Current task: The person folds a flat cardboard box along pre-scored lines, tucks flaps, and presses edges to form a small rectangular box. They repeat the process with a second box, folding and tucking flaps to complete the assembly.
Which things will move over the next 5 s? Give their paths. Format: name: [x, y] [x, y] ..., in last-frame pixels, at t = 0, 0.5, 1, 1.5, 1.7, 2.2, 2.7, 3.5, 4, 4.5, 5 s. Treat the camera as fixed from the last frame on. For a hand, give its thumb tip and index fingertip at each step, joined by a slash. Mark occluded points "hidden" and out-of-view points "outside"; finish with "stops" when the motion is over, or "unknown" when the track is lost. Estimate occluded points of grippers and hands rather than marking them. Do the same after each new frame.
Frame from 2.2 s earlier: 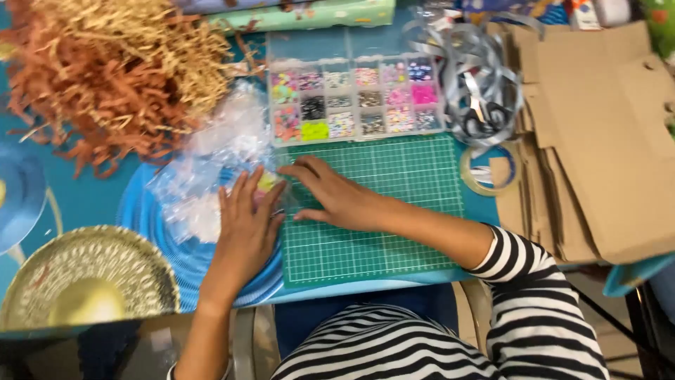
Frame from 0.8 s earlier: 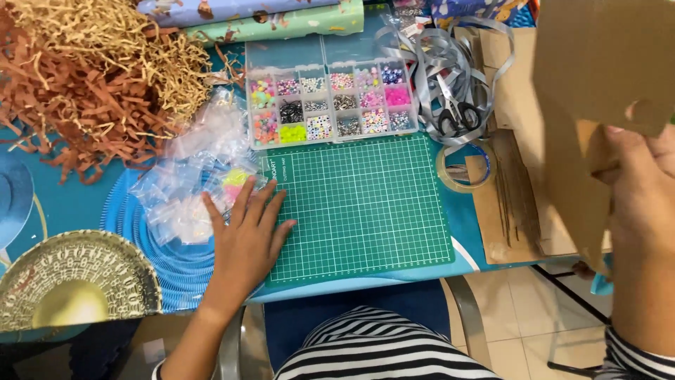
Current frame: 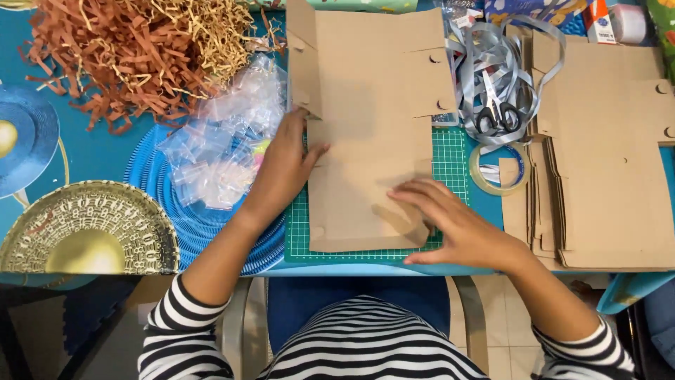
brown cardboard box blank: [369, 127] [373, 114] [377, 119] [380, 112] [384, 108] [385, 109] [385, 110] [384, 111] [380, 113] [381, 106] [378, 111]
left hand: [326, 141]/[309, 109] [337, 230]/[341, 225] [314, 241]/[320, 238] [334, 216]/[334, 196] [339, 205]/[345, 187] [397, 265]/[382, 208] [415, 284]/[391, 205] [390, 289]/[366, 208] [391, 290]/[372, 208] [418, 282]/[405, 202] [389, 289]/[362, 208]
right hand: [404, 264]/[390, 196] [409, 239]/[411, 233] [423, 245]/[417, 235] [427, 210]/[424, 200] [433, 199]/[432, 194] [371, 250]/[387, 205] [399, 244]/[413, 203] [382, 245]/[393, 202] [370, 245]/[374, 205] [419, 231]/[428, 193] [373, 247]/[373, 208]

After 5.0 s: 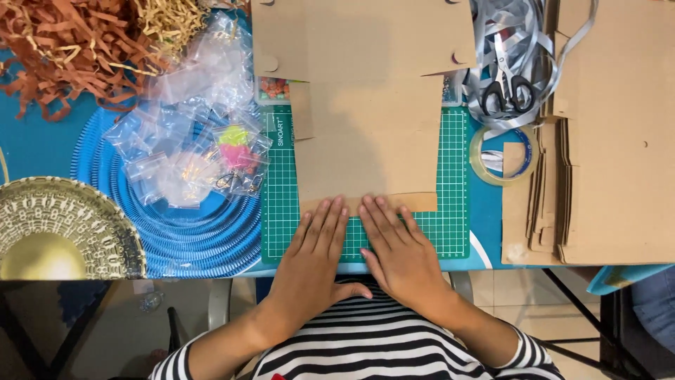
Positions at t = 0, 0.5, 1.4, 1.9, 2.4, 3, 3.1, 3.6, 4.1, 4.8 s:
brown cardboard box blank: [365, 93] [364, 91] [370, 136] [366, 137] [366, 133] [370, 134] [369, 135] [369, 137] [378, 134] [376, 136]
left hand: [376, 294]/[347, 208] [351, 222]/[344, 210] [325, 213]/[318, 200] [326, 165]/[315, 154] [377, 230]/[373, 175] [376, 227]/[374, 172] [372, 223]/[373, 172] [376, 260]/[374, 205] [379, 247]/[370, 197] [382, 254]/[374, 202]
right hand: [360, 248]/[360, 207] [404, 208]/[403, 193] [452, 209]/[447, 204] [417, 152]/[419, 139] [356, 230]/[374, 172] [341, 281]/[377, 196] [349, 283]/[378, 196] [366, 274]/[397, 186] [357, 269]/[392, 189] [347, 292]/[372, 202]

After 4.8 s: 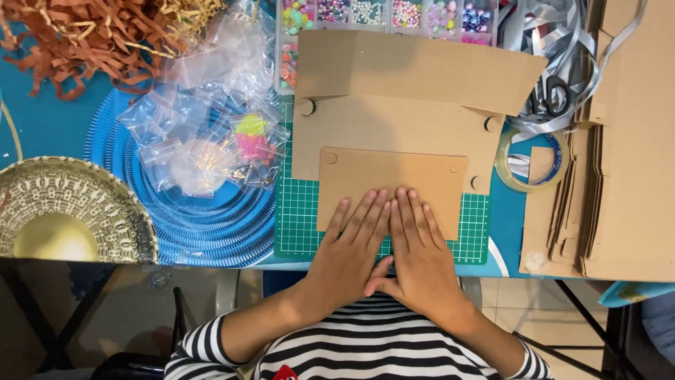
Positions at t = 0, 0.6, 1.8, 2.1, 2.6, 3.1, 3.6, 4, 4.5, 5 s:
brown cardboard box blank: [399, 133] [398, 132] [390, 142] [391, 139] [389, 142] [396, 143] [391, 142] [389, 141] [392, 142] [391, 149]
left hand: [397, 255]/[393, 202] [362, 267]/[343, 208] [420, 284]/[424, 212] [418, 283]/[426, 213] [389, 234]/[388, 181] [354, 215]/[344, 166] [377, 212]/[372, 164] [372, 214]/[364, 165] [368, 212]/[366, 167] [367, 219]/[366, 171]
right hand: [359, 291]/[390, 201] [330, 299]/[347, 211] [405, 264]/[431, 188] [400, 253]/[430, 180] [394, 248]/[425, 171] [324, 249]/[353, 166] [387, 225]/[433, 156] [386, 220]/[432, 157] [372, 263]/[376, 200] [349, 294]/[369, 209]

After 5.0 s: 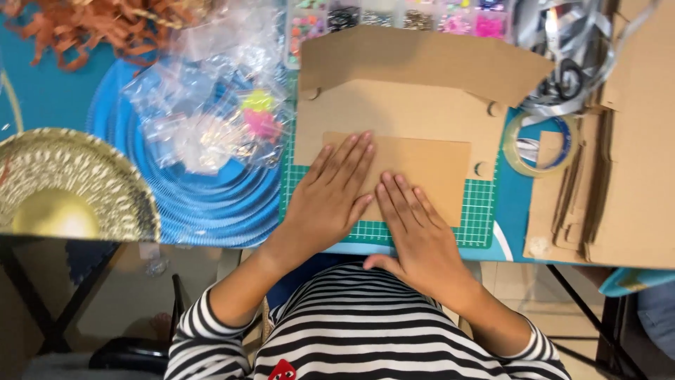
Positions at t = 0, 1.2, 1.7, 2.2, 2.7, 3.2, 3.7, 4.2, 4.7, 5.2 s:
brown cardboard box blank: [401, 125] [395, 138] [396, 134] [396, 138] [398, 135] [402, 136] [400, 136] [399, 136] [405, 165] [401, 209]
left hand: [375, 196]/[375, 147] [416, 209]/[412, 155] [427, 217]/[422, 158] [422, 215]/[419, 158] [401, 207]/[393, 151] [357, 191]/[353, 145] [357, 191]/[355, 145] [354, 193]/[354, 146] [351, 221]/[358, 175] [369, 258]/[381, 253]
right hand: [355, 270]/[377, 186] [392, 209]/[436, 133] [399, 268]/[435, 189] [395, 287]/[428, 201] [393, 221]/[433, 138] [329, 276]/[354, 178] [408, 269]/[456, 196] [377, 235]/[405, 155] [454, 118]/[481, 63] [481, 202]/[460, 179]

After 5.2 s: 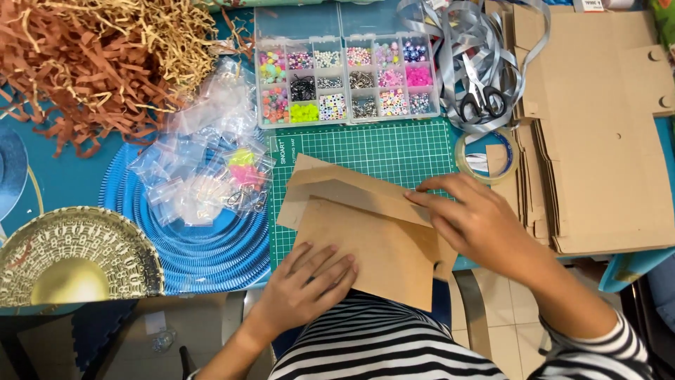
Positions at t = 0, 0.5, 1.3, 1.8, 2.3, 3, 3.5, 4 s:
brown cardboard box blank: [367, 227] [352, 204] [346, 224] [336, 223] [344, 222] [347, 224] [345, 234] [356, 232]
left hand: [348, 276]/[357, 269] [305, 231]/[318, 238] [343, 181]/[333, 145] [245, 197]/[246, 189] [352, 207]/[343, 166] [358, 195]/[354, 166] [352, 203]/[341, 170] [351, 203]/[338, 173]
right hand: [432, 210]/[409, 193] [402, 278]/[409, 206] [423, 260]/[401, 211] [402, 272]/[389, 215] [417, 261]/[398, 211] [431, 274]/[403, 233] [411, 232]/[395, 207] [369, 154]/[359, 138]

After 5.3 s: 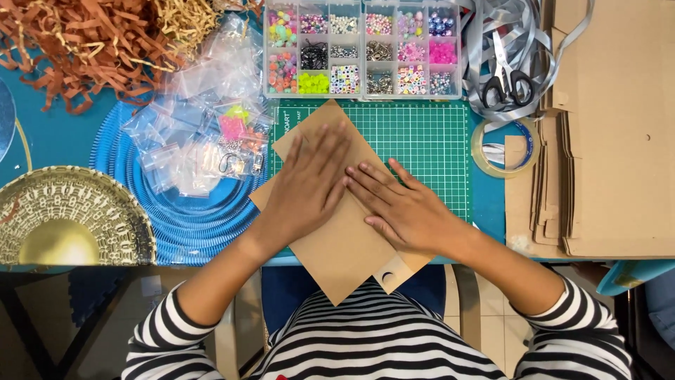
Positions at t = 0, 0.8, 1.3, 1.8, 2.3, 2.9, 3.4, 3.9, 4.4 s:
brown cardboard box blank: [346, 206] [347, 201] [346, 199] [350, 201] [344, 199] [374, 203] [368, 204] stops
left hand: [347, 179]/[350, 140] [350, 182]/[345, 138] [352, 183]/[347, 139] [350, 183]/[347, 139] [356, 187]/[351, 140] [365, 211]/[346, 169] [358, 212]/[344, 157] stops
right hand: [363, 218]/[343, 181] [349, 203]/[348, 141] [406, 273]/[411, 210] [342, 186]/[342, 127] [399, 275]/[412, 206] [418, 192]/[399, 156] [356, 231]/[382, 153] [411, 216]/[405, 188] [457, 219]/[453, 209]

